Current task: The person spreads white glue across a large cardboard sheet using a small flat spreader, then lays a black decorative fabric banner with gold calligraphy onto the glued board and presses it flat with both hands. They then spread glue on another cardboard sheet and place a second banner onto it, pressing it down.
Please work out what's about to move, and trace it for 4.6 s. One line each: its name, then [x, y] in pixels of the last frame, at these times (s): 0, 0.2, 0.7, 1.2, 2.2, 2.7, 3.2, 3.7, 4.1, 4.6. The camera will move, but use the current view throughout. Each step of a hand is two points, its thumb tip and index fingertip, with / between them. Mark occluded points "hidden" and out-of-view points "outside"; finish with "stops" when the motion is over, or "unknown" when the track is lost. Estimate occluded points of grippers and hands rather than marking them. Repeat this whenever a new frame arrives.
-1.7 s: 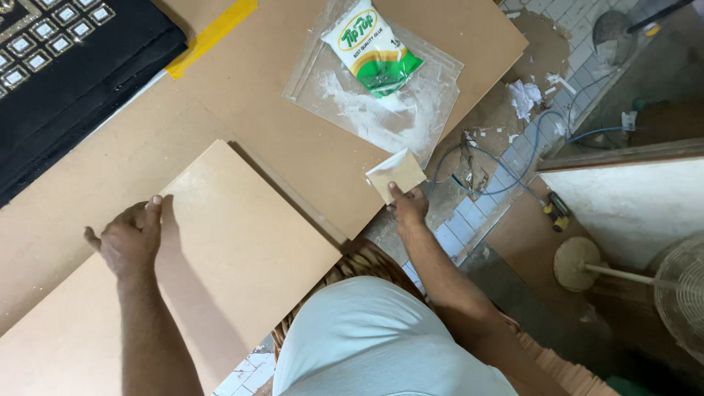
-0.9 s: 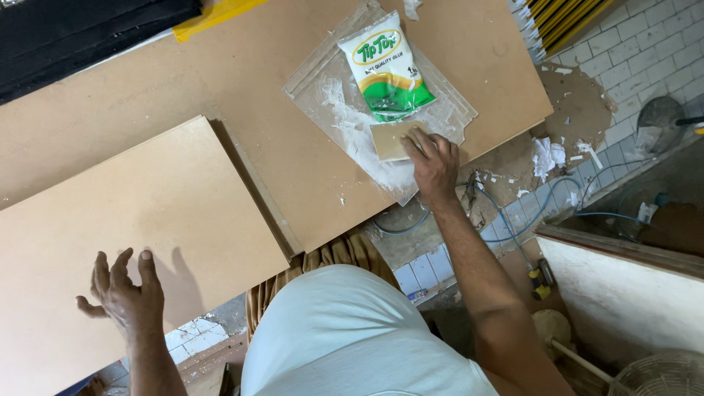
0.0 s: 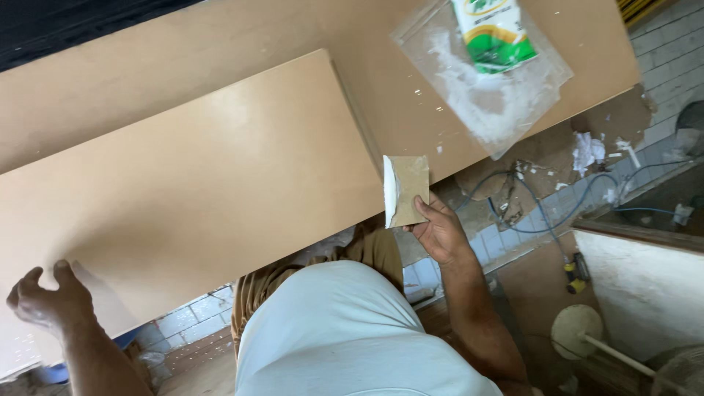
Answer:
small flat glue spreader: [406, 190] [329, 221] [178, 292] [129, 286] [239, 277] [341, 200] [350, 195] [221, 236] [204, 208] [237, 190]
large cardboard sheet: [181, 198] [195, 188] [193, 198] [187, 196] [192, 199] [188, 206] [179, 205] [192, 196] stops
left hand: [64, 265]/[44, 267] [24, 247]/[5, 252] [35, 244]/[30, 251] [39, 241]/[34, 248] [50, 238]/[46, 240] [34, 235]/[32, 245] [27, 240]/[24, 253] [36, 240]/[35, 249] [44, 237]/[45, 244] [46, 237]/[46, 243]
right hand: [419, 200]/[410, 189] [348, 233]/[345, 217] [234, 290]/[212, 277] [194, 286]/[183, 273] [282, 277]/[282, 265] [368, 218]/[362, 200] [370, 209]/[369, 192] [261, 242]/[263, 235] [243, 210]/[242, 201] [269, 196]/[276, 187]

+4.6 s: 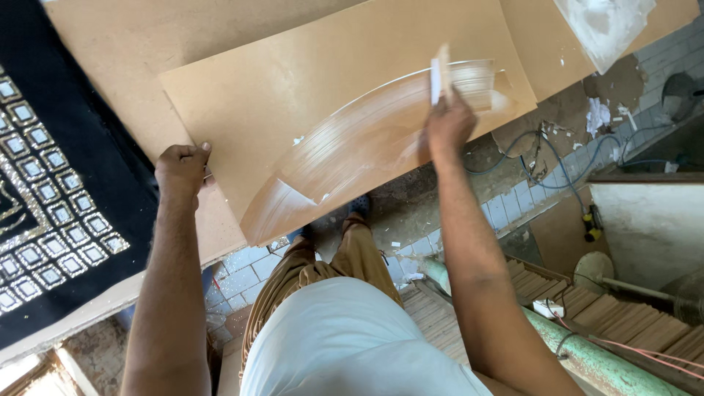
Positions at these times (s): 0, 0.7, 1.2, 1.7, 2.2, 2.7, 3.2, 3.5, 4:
small flat glue spreader: [441, 75] [279, 196] [329, 199] [490, 159] [558, 127] [507, 136] [421, 162] [453, 144] [396, 154]
large cardboard sheet: [352, 101] [355, 105] [356, 109] [345, 103] outside [351, 43] [340, 67] [351, 66] [355, 68]
left hand: [209, 145]/[203, 154] [206, 146]/[200, 158] [207, 143]/[200, 156] [223, 113]/[204, 97] [332, 163]/[321, 156] [371, 185]/[367, 183] [306, 147]/[293, 114] [315, 146]/[302, 112] [319, 146]/[306, 111]
right hand: [434, 99]/[438, 92] [300, 213]/[293, 206] [345, 212]/[338, 207] [500, 177]/[497, 163] [566, 144]/[564, 131] [519, 150]/[511, 142] [438, 176]/[429, 162] [462, 172]/[460, 156] [401, 177]/[398, 169]

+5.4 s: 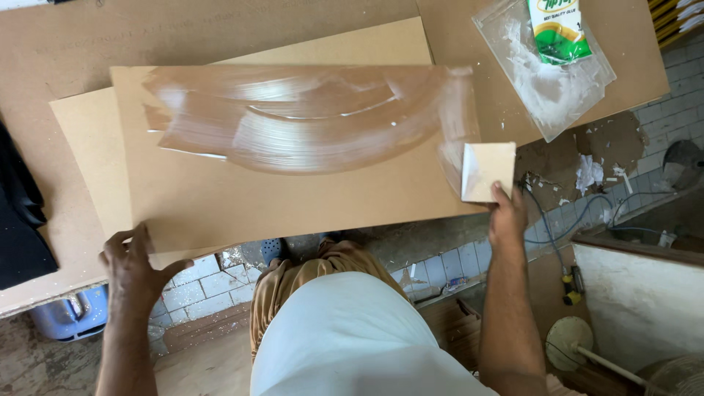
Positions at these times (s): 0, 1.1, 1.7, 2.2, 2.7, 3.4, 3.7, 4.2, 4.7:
small flat glue spreader: [487, 172] [409, 176] [350, 203] [320, 200] [288, 213] [258, 123] [217, 255] [174, 256] [239, 265]
large cardboard sheet: [303, 148] [246, 148] [251, 147] [252, 146] [257, 146] [244, 159] [252, 155] [245, 162] [258, 153]
left hand: [193, 270]/[147, 228] [168, 276]/[110, 268] [167, 278]/[115, 268] [168, 276]/[120, 271] [165, 276]/[116, 267] [164, 275]/[107, 264] [161, 277]/[102, 262] stops
right hand: [497, 186]/[495, 180] [425, 196]/[417, 181] [379, 204]/[377, 196] [351, 202]/[346, 193] [322, 207]/[315, 200] [277, 146]/[270, 140] [236, 240]/[232, 233] [199, 243]/[193, 238] [267, 245]/[258, 243]

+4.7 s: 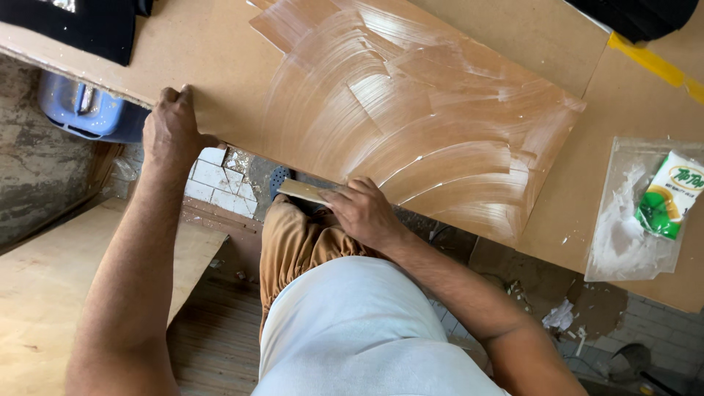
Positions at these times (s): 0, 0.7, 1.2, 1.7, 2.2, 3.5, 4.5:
small flat glue spreader: [305, 192] [449, 187] [382, 190] [260, 146] [214, 128] [342, 188] [580, 278]
large cardboard sheet: [385, 108] [386, 105] [404, 103] [398, 93] [393, 89] [405, 114] outside
left hand: [221, 147]/[185, 91] [229, 150]/[194, 97] [228, 127]/[198, 95] [232, 56]/[223, 56] [235, 58]/[227, 57] [259, 51]/[251, 52] [280, 79]/[269, 73]
right hand: [340, 194]/[335, 186] [451, 210]/[453, 203] [387, 206]/[387, 203] [270, 168]/[263, 149] [234, 157]/[236, 141] [339, 208]/[345, 201] [571, 297]/[565, 286]

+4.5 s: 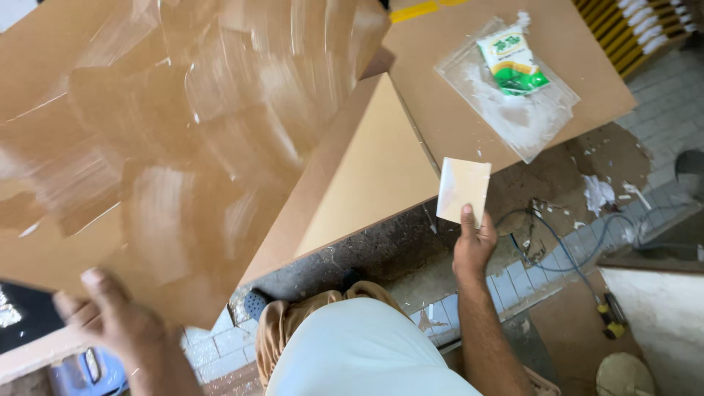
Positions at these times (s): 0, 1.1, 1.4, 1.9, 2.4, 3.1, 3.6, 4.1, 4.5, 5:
small flat glue spreader: [463, 191] [324, 274] [371, 235] [296, 249] [252, 277] [479, 320] [469, 199] [403, 173] [471, 159] [501, 157]
large cardboard sheet: [176, 116] [270, 150] [279, 162] [283, 166] [284, 170] [322, 208] [308, 191] [262, 189] [260, 198] [257, 199]
left hand: [105, 275]/[101, 277] [212, 200]/[219, 199] [214, 200]/[222, 201] [217, 200]/[226, 203] [216, 201]/[225, 202] [298, 290]/[300, 283] [203, 310]/[155, 270] [169, 332]/[111, 312] [171, 329]/[125, 321] [172, 327]/[123, 318]
right hand: [469, 209]/[464, 205] [334, 286]/[322, 274] [364, 264]/[363, 249] [289, 277]/[287, 265] [257, 300]/[253, 288] [477, 334]/[473, 326] [478, 210]/[476, 204] [417, 175]/[413, 172] [481, 165]/[477, 162] [477, 173]/[482, 177]

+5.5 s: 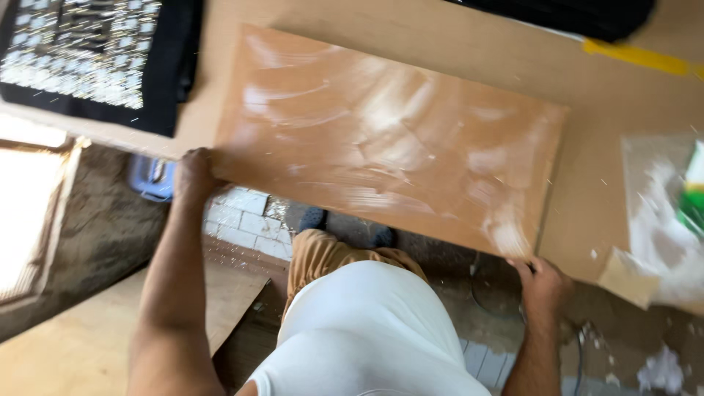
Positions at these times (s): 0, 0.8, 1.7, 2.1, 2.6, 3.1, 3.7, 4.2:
black banner with gold calligraphy: hidden [28, 15] outside [13, 6] outside outside [106, 71] [172, 121]
left hand: [234, 186]/[210, 160] [170, 129]/[163, 127] [141, 98]/[124, 106] [137, 117]/[145, 108] [131, 106]/[104, 108] [113, 88]/[99, 91] [259, 167]/[266, 150] outside
right hand: [512, 260]/[524, 261] [482, 251]/[517, 257] [388, 229]/[404, 223] [380, 227]/[395, 221] [378, 223]/[392, 216] [327, 203]/[338, 191] [272, 171]/[284, 154] [320, 280]/[317, 268]

